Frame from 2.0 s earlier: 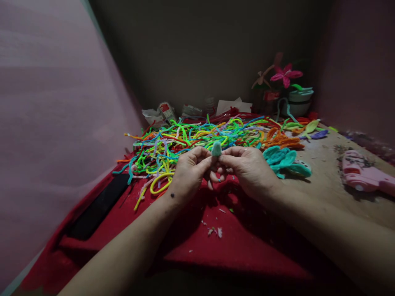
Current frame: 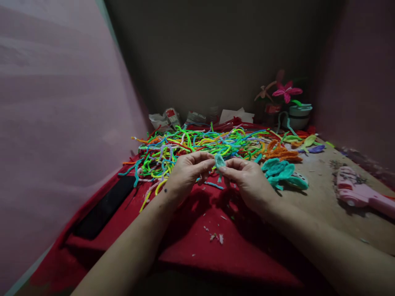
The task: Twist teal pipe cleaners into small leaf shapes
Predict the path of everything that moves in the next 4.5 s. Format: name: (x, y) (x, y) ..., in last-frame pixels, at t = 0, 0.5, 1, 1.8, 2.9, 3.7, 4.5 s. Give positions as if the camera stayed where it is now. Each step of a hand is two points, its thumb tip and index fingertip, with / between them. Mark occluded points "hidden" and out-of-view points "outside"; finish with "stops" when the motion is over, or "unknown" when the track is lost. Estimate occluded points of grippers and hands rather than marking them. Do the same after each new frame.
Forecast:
orange-handled scissors: hidden hidden hidden hidden (172, 199) (200, 184) (203, 183)
left hand: (216, 161)/(215, 160) (218, 163)/(215, 166) (218, 164)/(213, 172) (220, 169)/(217, 171) (173, 193)/(176, 183) (183, 191)/(190, 182) (186, 192)/(193, 182)
right hand: (220, 167)/(223, 174) (218, 172)/(220, 180) (220, 171)/(219, 179) (222, 177)/(220, 179) (224, 170)/(223, 172) (222, 174)/(220, 172) (220, 177)/(223, 177)

